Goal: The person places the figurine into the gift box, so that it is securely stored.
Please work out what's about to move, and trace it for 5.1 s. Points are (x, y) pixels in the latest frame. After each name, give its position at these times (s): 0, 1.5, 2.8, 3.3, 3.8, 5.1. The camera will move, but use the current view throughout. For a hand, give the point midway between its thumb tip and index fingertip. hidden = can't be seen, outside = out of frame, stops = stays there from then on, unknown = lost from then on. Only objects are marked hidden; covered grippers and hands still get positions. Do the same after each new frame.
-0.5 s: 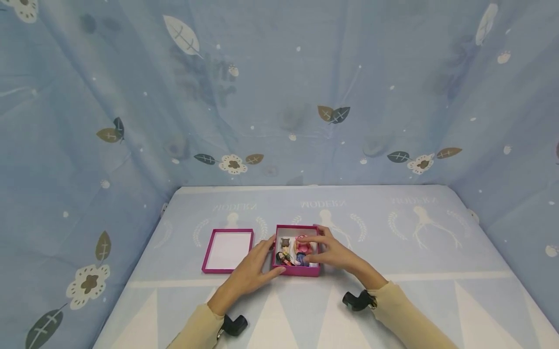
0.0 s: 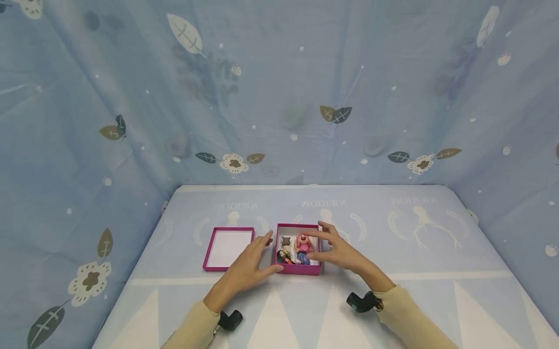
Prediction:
magenta gift box lid: (230, 248) (230, 248) (230, 249) (230, 249) (225, 241) (286, 196)
left hand: (274, 250) (210, 248) (212, 252) (212, 253) (207, 246) (263, 202)
right hand: (303, 245) (228, 259) (241, 254) unknown

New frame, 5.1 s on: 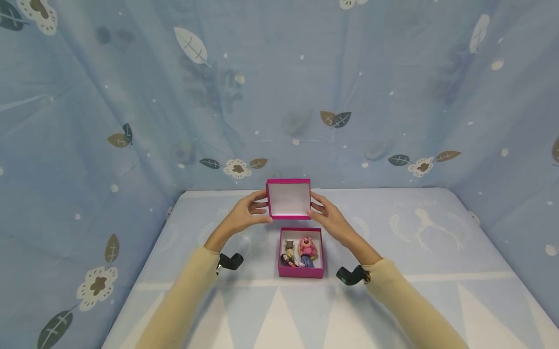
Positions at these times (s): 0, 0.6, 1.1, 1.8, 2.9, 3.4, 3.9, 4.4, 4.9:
magenta gift box lid: (289, 199) (294, 201) (294, 209) (297, 211) (300, 229) (301, 243) (301, 246) stops
left hand: (267, 205) (269, 205) (270, 206) (271, 209) (275, 230) (277, 246) (276, 250) stops
right hand: (306, 202) (316, 204) (315, 210) (316, 214) (322, 236) (323, 249) (322, 252) stops

